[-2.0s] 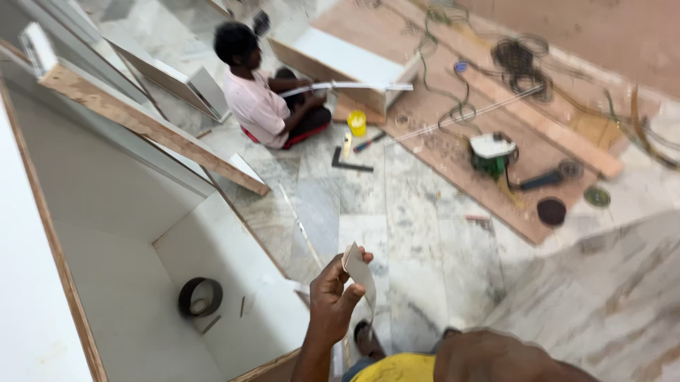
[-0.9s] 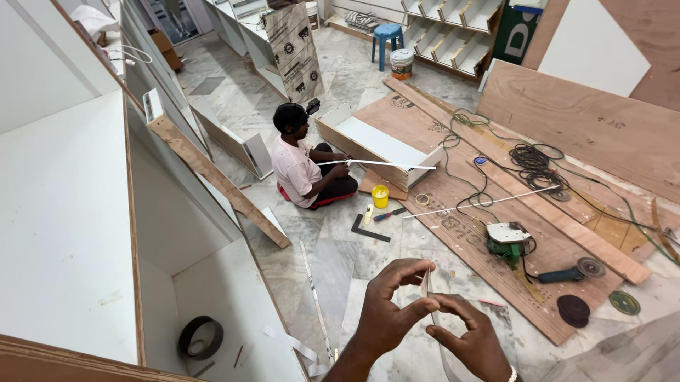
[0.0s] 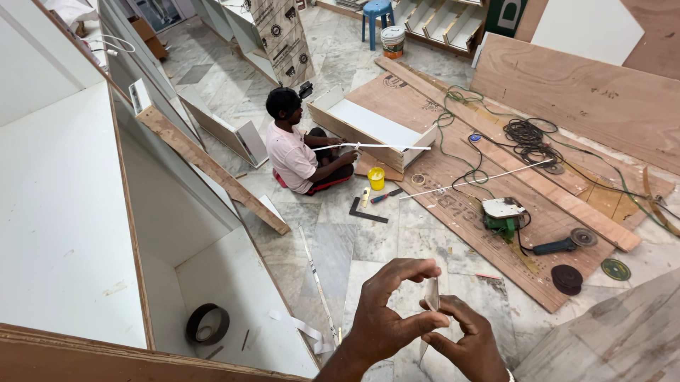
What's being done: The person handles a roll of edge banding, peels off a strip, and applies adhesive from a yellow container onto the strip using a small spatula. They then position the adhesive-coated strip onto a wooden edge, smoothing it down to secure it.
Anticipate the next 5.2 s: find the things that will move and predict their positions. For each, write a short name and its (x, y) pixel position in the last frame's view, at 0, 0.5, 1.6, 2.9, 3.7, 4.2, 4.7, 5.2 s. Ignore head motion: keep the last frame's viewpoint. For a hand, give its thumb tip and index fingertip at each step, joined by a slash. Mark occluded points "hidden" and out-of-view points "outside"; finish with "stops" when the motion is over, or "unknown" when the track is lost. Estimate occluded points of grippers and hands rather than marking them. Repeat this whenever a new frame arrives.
short gold and grey edge banding strip: (430, 302) (418, 295) (434, 291) (408, 284) (398, 285) (384, 284) (381, 288) (359, 304)
left hand: (446, 326)/(430, 262) (425, 309)/(424, 274) (441, 307)/(433, 274) (416, 298)/(407, 266) (405, 300)/(398, 269) (392, 296)/(384, 265) (390, 300)/(382, 268) (361, 316)/(364, 286)
right hand: (422, 336)/(427, 303) (426, 337)/(423, 302) (435, 315)/(439, 271) (416, 309)/(415, 274) (406, 310)/(405, 271) (398, 317)/(398, 286) (395, 320)/(394, 284) (365, 332)/(369, 291)

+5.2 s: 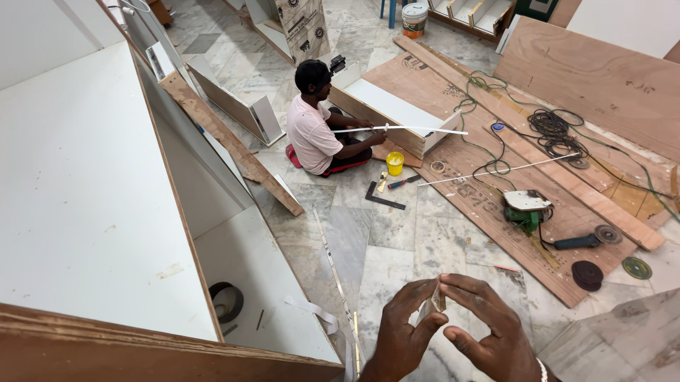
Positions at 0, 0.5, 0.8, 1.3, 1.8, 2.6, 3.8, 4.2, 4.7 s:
short gold and grey edge banding strip: (436, 301) (442, 335) (478, 370) outside outside outside outside outside outside
left hand: (446, 316)/(437, 282) (441, 350)/(438, 318) outside/(478, 350) outside outside outside outside outside outside
right hand: (442, 331)/(445, 287) (443, 363)/(448, 319) outside/(486, 350) outside outside outside outside outside outside

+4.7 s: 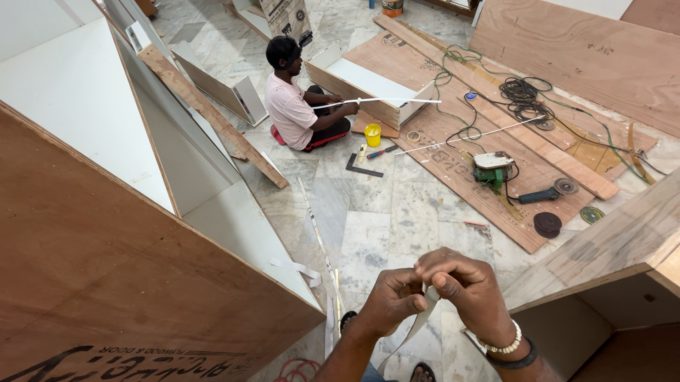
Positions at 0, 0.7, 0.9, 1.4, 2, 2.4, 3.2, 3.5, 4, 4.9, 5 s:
short gold and grey edge banding strip: (424, 312) (425, 317) (422, 322) (422, 328) (416, 328) (414, 329) (413, 328) (413, 330) (423, 332) (446, 359) (449, 360)
left hand: (421, 300)/(433, 289) (422, 311)/(443, 296) (411, 317)/(440, 306) (407, 324)/(440, 316) (402, 318)/(435, 320) (397, 317)/(431, 323) (398, 313)/(426, 315) (396, 322)/(429, 327) (399, 329)/(431, 332) (426, 359)/(441, 352) (429, 362)/(442, 355)
right hand: (436, 281)/(425, 280) (444, 288)/(436, 299) (450, 295)/(445, 306) (449, 311)/(446, 315) (449, 317)/(441, 320) (445, 320)/(438, 325) (445, 318)/(430, 316) (444, 318)/(421, 301) (441, 324)/(429, 326) (460, 359)/(467, 356) (465, 364)/(472, 358)

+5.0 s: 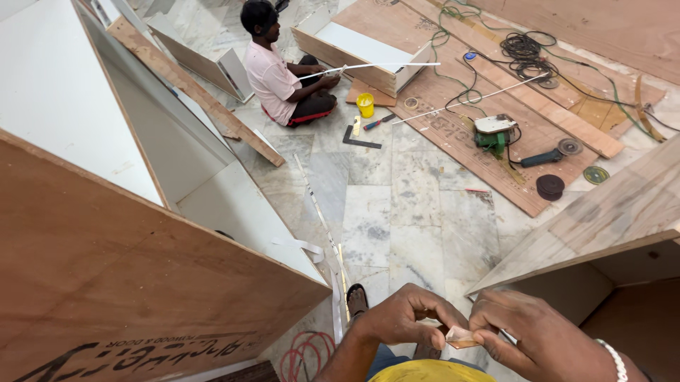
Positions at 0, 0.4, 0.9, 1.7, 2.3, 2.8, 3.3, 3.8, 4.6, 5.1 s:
short gold and grey edge banding strip: (461, 338) (462, 351) (461, 336) hidden hidden (408, 283) (467, 277) (499, 287) (526, 281) (559, 324)
left hand: (441, 341)/(453, 333) (444, 355)/(456, 345) (444, 335)/(454, 334) (436, 303)/(444, 305) (417, 285)/(424, 289) (402, 279)/(410, 286) (460, 272)/(470, 282) (486, 290)/(500, 290) (515, 279)/(530, 280) (585, 328)/(583, 298)
right hand: (477, 341)/(484, 335) (478, 353)/(485, 346) (485, 342)/(508, 339) (670, 361)/(657, 375) (515, 300)/(500, 268) (520, 283)/(520, 290) (612, 279)/(616, 273) (620, 254)/(625, 259) (556, 311)/(562, 287) (503, 319)/(519, 304)

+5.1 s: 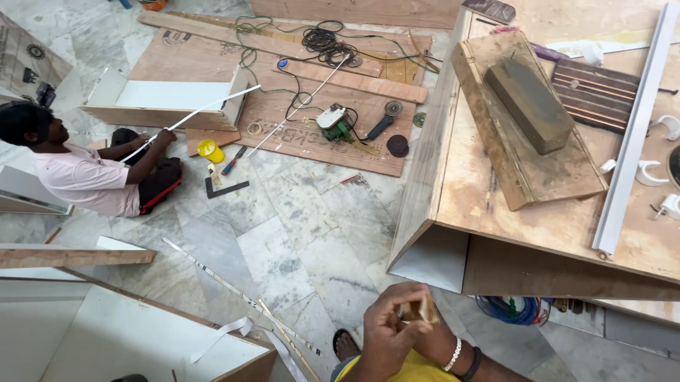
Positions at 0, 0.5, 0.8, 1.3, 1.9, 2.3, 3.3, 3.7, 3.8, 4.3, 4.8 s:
short gold and grey edge banding strip: (419, 310) (466, 323) (471, 327) (467, 329) (454, 317) (438, 309) (443, 307) (460, 308) (460, 306) (462, 317) (474, 369)
left hand: (422, 323)/(416, 288) (367, 162)/(372, 139) (395, 174)/(403, 148) (396, 166)/(401, 135) (320, 190)/(338, 144) (442, 176)/(433, 147) (445, 188)/(432, 165) (462, 230)/(428, 182) (461, 232)/(427, 184) (419, 293)/(420, 263) outside/(465, 341)
right hand: (389, 320)/(394, 298) (440, 329)/(449, 315) (450, 335)/(461, 319) (443, 337)/(452, 320) (429, 326)/(437, 309) (417, 324)/(424, 308) (422, 319)/(427, 306) (438, 323)/(439, 309) (441, 324)/(440, 308) (436, 327)/(443, 307) outside/(455, 356)

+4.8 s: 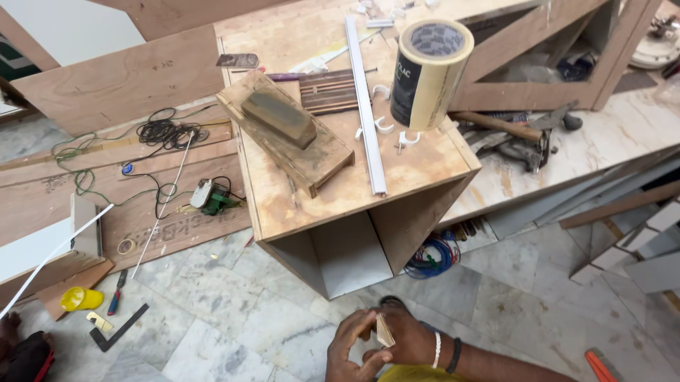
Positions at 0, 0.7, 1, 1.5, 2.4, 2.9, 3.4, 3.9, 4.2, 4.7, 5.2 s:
short gold and grey edge banding strip: (382, 332) (386, 299) (393, 325) (402, 322) (434, 292) (442, 299) (438, 304) (434, 305) (428, 306) (425, 297) (422, 300)
left hand: (388, 352)/(369, 315) (400, 303)/(372, 288) (396, 331)/(370, 320) (417, 322)/(388, 313) (449, 296)/(418, 282) (459, 298)/(427, 287) (457, 302)/(424, 290) (454, 302)/(421, 292) (443, 302)/(414, 294) (442, 295)/(412, 286) (437, 298)/(409, 292)
right hand: (365, 359)/(362, 333) (639, 128)/(594, 93) (518, 123)/(483, 94) (538, 123)/(498, 103) (490, 166)/(452, 135) (480, 174)/(458, 139) (473, 180)/(453, 142) (479, 182)/(459, 138) (477, 176)/(461, 136) (478, 175)/(459, 138) (417, 153)/(427, 182)

